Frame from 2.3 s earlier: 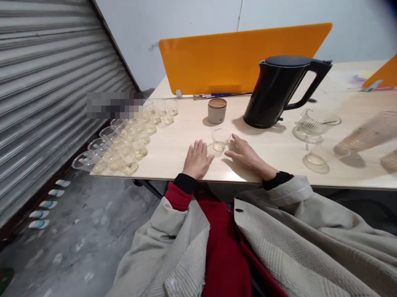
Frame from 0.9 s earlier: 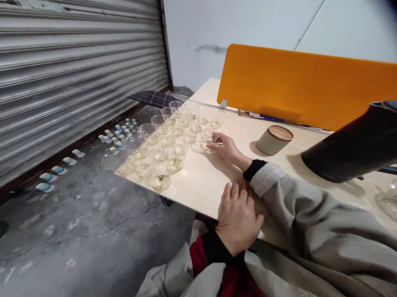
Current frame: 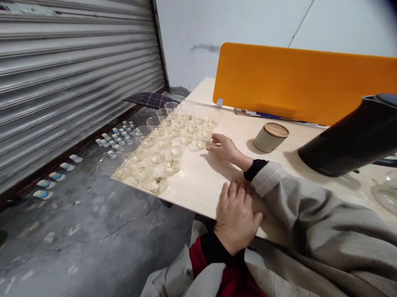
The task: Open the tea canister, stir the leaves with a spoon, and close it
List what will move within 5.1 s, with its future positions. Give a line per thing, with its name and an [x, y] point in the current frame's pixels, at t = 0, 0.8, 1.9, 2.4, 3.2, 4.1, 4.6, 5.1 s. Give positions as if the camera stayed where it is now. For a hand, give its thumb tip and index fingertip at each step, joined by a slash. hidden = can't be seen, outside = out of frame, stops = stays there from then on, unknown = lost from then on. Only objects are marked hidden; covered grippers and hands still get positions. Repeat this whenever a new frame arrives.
clear plastic cup: outside outside [275, 167] [270, 165] stops
ceramic tea canister: [269, 140] [269, 140] [269, 140] [269, 140] [269, 140] [269, 138] [323, 196] [274, 204]
round wooden lid: [276, 130] [276, 130] [276, 130] [276, 130] [276, 130] [277, 127] [357, 188] [293, 202]
left hand: [263, 213]/[249, 189] [259, 206]/[247, 184] [258, 207]/[246, 185] [256, 207]/[245, 184] [256, 207]/[246, 185] [258, 208]/[246, 186] [267, 216]/[252, 180] [292, 227]/[267, 180]
right hand: [204, 148]/[208, 139] outside [287, 170]/[283, 176] [274, 168]/[271, 174] [299, 169]/[295, 160] [268, 130]/[275, 119] [320, 196]/[333, 161] [271, 217]/[286, 177]

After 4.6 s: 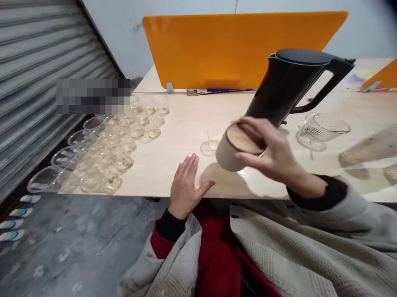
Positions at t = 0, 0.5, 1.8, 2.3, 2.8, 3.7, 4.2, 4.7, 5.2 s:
ceramic tea canister: [233, 152] [214, 170] [217, 169] [221, 169] [222, 169] stops
round wooden lid: [244, 139] [220, 164] [263, 155] stops
long golden spoon: [329, 130] [329, 130] [335, 135] [355, 123] [317, 132] [232, 151] [230, 150] [230, 152] [239, 146]
left hand: [213, 181]/[199, 156] [228, 183]/[208, 152] [226, 180]/[207, 155] [231, 184]/[210, 156] [233, 187]/[210, 156] [235, 187]/[211, 155] stops
right hand: [232, 152]/[236, 121] [210, 181]/[214, 144] [322, 138]/[345, 129] [358, 125]/[343, 126] unknown

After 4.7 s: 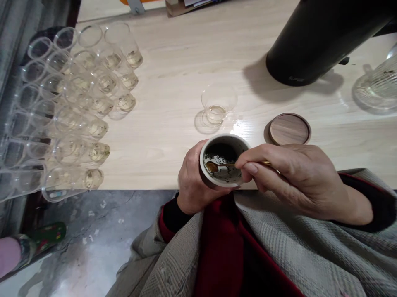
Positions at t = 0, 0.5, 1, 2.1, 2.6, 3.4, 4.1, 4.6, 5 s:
ceramic tea canister: [225, 163] [226, 162] [224, 161] [223, 160] [221, 159] [218, 158] [220, 157] [221, 161] [215, 170]
round wooden lid: [290, 130] [290, 130] [290, 130] [290, 130] [290, 130] [290, 130] [285, 130] [247, 172] [220, 169]
long golden spoon: [237, 164] [258, 143] [241, 164] hidden [338, 71] outside outside stops
left hand: [242, 183]/[207, 141] [243, 184]/[207, 143] [243, 184]/[207, 142] [239, 182]/[204, 143] [235, 178]/[204, 142] [231, 173]/[203, 141] [233, 174]/[203, 141] [242, 187]/[207, 144] [239, 191]/[207, 145]
right hand: [244, 167]/[236, 176] [283, 125]/[276, 138] [240, 162]/[246, 171] unknown

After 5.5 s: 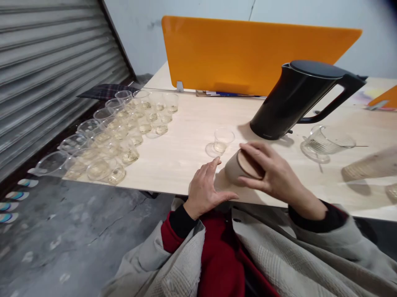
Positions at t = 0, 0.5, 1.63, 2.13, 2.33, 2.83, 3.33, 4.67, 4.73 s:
ceramic tea canister: [239, 168] [232, 113] [221, 113] stops
round wooden lid: [250, 163] [238, 101] [223, 102] stops
black electric kettle: [292, 100] [292, 100] [292, 100] [292, 100] [292, 100] [290, 104] [303, 131] [299, 161] [298, 160]
left hand: [240, 196]/[221, 158] [238, 190]/[225, 164] [235, 188]/[226, 167] [236, 188]/[225, 166] [235, 185]/[226, 167] [231, 180]/[224, 165] [265, 177]/[251, 150] [287, 177]/[262, 151] [287, 177]/[262, 151]
right hand: [237, 176]/[237, 143] [227, 111]/[233, 90] [219, 113]/[213, 98] [255, 97]/[265, 68] [329, 83]/[380, 56] [330, 95]/[338, 94] [357, 120]/[367, 124] [325, 115]/[342, 118] [321, 115]/[339, 118]

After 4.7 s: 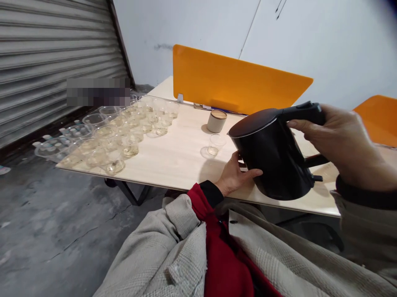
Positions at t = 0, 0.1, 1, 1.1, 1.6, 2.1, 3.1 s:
black electric kettle: [273, 154] [272, 154] [269, 152] [268, 152] [269, 151] [275, 141] [270, 119]
left hand: [266, 171]/[248, 153] [266, 170]/[248, 153] [261, 165]/[246, 153] [261, 165]/[246, 153] [262, 165]/[247, 152] [264, 168]/[251, 145] [206, 143]/[203, 132]
right hand: [288, 124]/[297, 127] [286, 124]/[296, 126] [275, 119]/[283, 121] [275, 119]/[283, 121] [278, 120]/[284, 121] [311, 123]/[323, 128] [276, 133]/[282, 122]

